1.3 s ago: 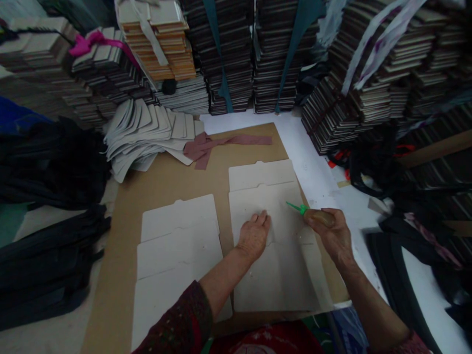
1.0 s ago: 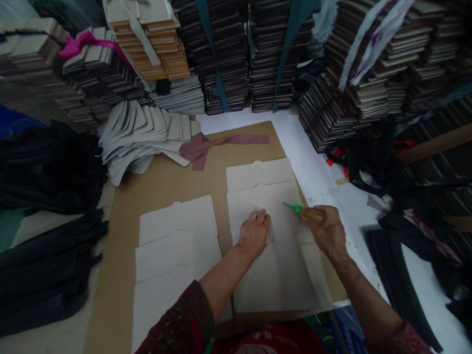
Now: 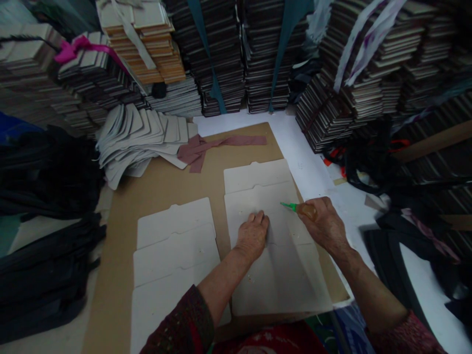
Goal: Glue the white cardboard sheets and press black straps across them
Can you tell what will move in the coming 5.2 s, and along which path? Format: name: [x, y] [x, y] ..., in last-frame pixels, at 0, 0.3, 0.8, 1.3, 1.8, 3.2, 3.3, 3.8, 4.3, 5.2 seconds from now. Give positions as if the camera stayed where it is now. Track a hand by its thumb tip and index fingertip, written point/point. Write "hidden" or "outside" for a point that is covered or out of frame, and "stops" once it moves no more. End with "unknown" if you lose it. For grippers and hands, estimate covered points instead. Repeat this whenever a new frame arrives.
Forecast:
amber glue bottle with green nozzle: [305, 209] [308, 208] [307, 213] [307, 194] [297, 183] [296, 175] [295, 176] [292, 175] stops
left hand: [259, 230]/[267, 219] [258, 231]/[267, 220] [260, 228]/[268, 216] [260, 230]/[267, 213] stops
right hand: [303, 211]/[306, 206] [303, 211]/[309, 205] [304, 216]/[307, 210] [301, 196]/[312, 190] [291, 185]/[298, 179] [295, 176]/[296, 172] [294, 177]/[296, 172] [291, 177]/[291, 172] stops

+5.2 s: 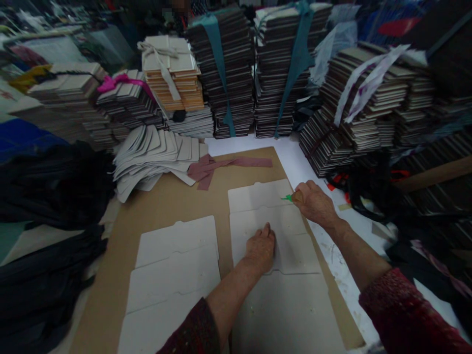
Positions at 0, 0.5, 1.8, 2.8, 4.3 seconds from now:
amber glue bottle with green nozzle: [298, 198] hidden [256, 202] [256, 201] [349, 221]
left hand: [267, 250]/[272, 233] [244, 233]/[249, 223] [235, 229]/[240, 224] [235, 229]/[240, 224] [232, 229]/[238, 220]

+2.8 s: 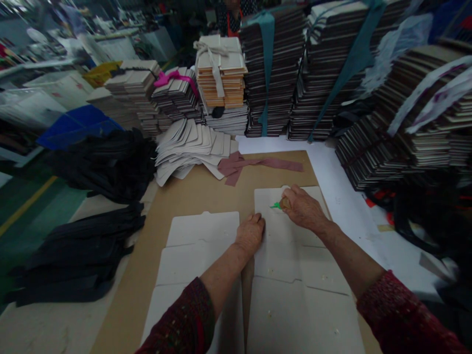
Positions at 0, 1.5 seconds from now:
amber glue bottle with green nozzle: [286, 204] [393, 244]
right hand: [286, 204]/[285, 203] [391, 245]/[401, 243]

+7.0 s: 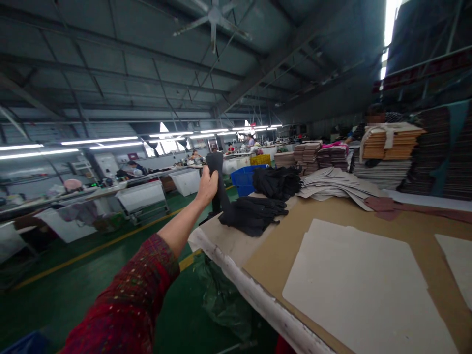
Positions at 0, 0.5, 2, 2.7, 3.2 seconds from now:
black strap: [220, 192] outside outside outside [353, 317]
black strap: [216, 192] outside outside [265, 353] [266, 279]
left hand: [217, 172]/[217, 169] [275, 283]/[270, 294] [308, 336]/[314, 332] [282, 302]/[269, 300] [296, 278]/[288, 274]

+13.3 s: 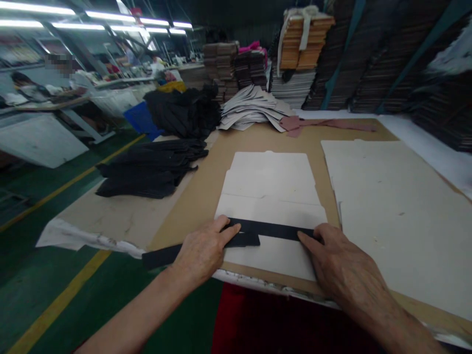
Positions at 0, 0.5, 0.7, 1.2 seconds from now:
black strap: [203, 249] [191, 254] stops
left hand: [214, 240]/[238, 228] [234, 291]/[237, 230] [228, 282]/[237, 232] [221, 266]/[237, 234]
right hand: [320, 250]/[302, 239] [302, 253]/[297, 237] [300, 269]/[299, 238] [307, 283]/[299, 241]

